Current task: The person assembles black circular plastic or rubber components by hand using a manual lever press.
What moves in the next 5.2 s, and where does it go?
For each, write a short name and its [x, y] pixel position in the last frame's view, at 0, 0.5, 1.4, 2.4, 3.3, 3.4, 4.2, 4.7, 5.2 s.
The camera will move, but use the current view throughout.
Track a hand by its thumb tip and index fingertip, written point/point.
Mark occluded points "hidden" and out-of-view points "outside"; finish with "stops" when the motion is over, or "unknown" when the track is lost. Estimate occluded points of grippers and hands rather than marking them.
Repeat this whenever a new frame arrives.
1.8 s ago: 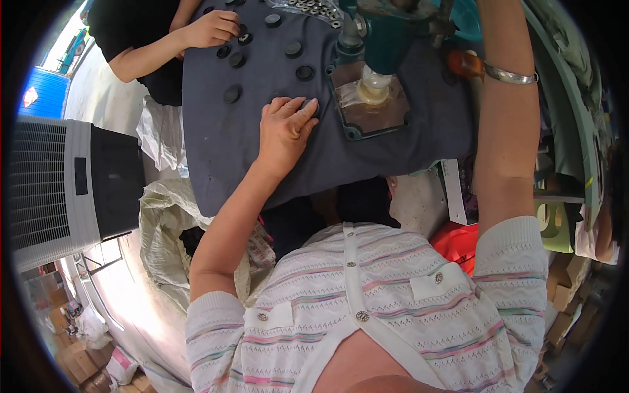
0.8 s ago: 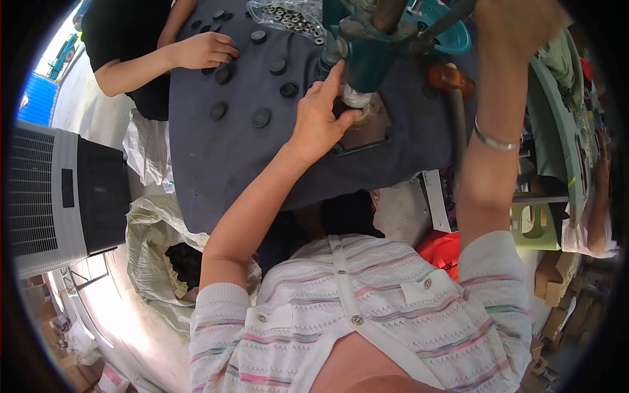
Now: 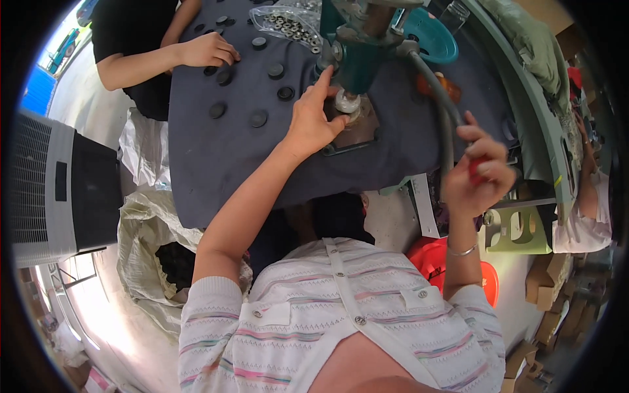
press lever with red knob: [444, 103] outside hidden hidden [442, 107] [441, 107] outside outside outside
black round cap: [333, 107] [234, 134] hidden hidden hidden hidden hidden hidden hidden
black round cap: [224, 78] [224, 78] [219, 80] [337, 110] [331, 108] [331, 109] [285, 105] hidden hidden
left hand: [345, 120]/[329, 67] [250, 142]/[239, 118] [228, 89]/[217, 74] [347, 121]/[334, 70] [341, 125]/[332, 65] [341, 126]/[331, 66] [294, 112]/[285, 94] [167, 158]/[160, 144] [231, 63]/[220, 39]

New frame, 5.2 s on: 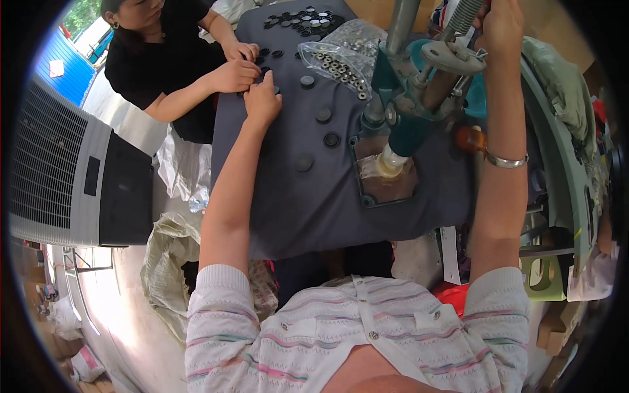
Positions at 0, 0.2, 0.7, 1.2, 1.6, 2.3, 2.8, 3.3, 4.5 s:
press lever with red knob: [476, 34] [479, 37] [495, 65] [511, 101] [521, 137] [501, 124] hidden hidden [501, 147]
black round cap: [275, 90] [278, 92] [352, 145] [381, 163] [382, 161] [366, 159] hidden hidden hidden
black round cap: [323, 115] [323, 115] [323, 115] [323, 115] [323, 115] [323, 115] [323, 115] [317, 114] [377, 163]
left hand: [277, 97]/[268, 71] [277, 97]/[271, 74] [350, 154]/[347, 104] [387, 169]/[376, 117] [385, 172]/[376, 118] [377, 169]/[363, 123] [191, 238]/[182, 222] [319, 125]/[312, 95] [385, 172]/[368, 117]
right hand: outside outside outside outside [585, 175]/[574, 147] [573, 132]/[559, 105] outside outside [562, 217]/[553, 196]

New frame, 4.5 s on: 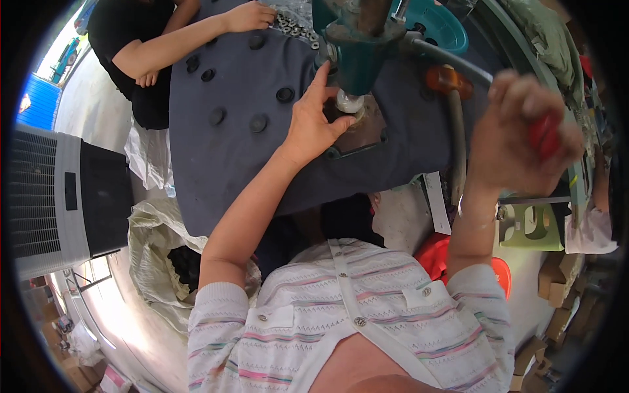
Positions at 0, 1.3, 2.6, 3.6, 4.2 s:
press lever with red knob: [472, 69] [464, 44] hidden hidden hidden
black round cap: [258, 123] [258, 123] [258, 123] [247, 113] [245, 112]
left hand: [345, 120]/[316, 64] [344, 116]/[325, 72] [186, 82]/[179, 83] [245, 105]/[247, 105] [217, 114]/[216, 104]
right hand: [562, 157]/[549, 129] [567, 63]/[544, 28] unknown

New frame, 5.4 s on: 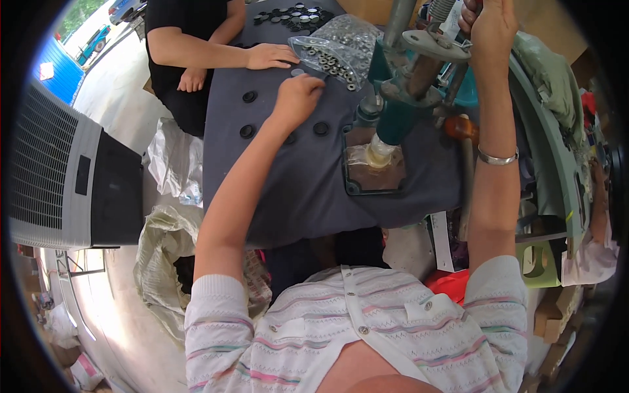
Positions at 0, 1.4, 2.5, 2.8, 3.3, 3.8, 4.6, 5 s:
press lever with red knob: [466, 25] hidden [461, 29] [478, 20] [471, 29] [469, 36] [470, 29] [480, 32]
black round cap: [248, 131] [248, 131] [248, 131] [248, 131] [248, 131] [245, 131] [282, 138] [282, 138]
small metal bearing: [320, 86] [325, 125] stops
small metal bearing: [351, 86] hidden [338, 86] [310, 93] [243, 114] [245, 129] hidden hidden
left hand: [319, 92]/[322, 84] [320, 130]/[320, 119] [336, 92]/[335, 83] [340, 87]/[337, 86] [248, 113]/[243, 108] [247, 131]/[242, 125] [325, 97]/[324, 88] [351, 77]/[346, 73]
right hand: outside outside outside outside outside outside outside outside/[483, 0]

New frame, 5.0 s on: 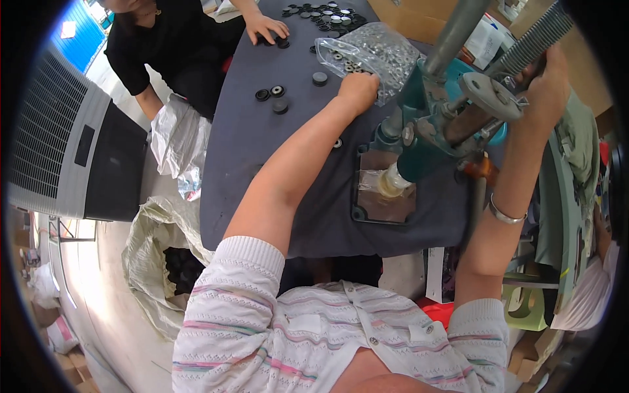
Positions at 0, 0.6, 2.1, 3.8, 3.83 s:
left hand: [374, 91]/[370, 86] [372, 95]/[368, 90] [263, 94]/[262, 89] [266, 107]/[263, 95] [265, 107]/[261, 95]
right hand: [555, 42]/[536, 45] [550, 39]/[532, 31] [552, 35]/[534, 29] [554, 35]/[536, 37] [554, 36]/[536, 41]

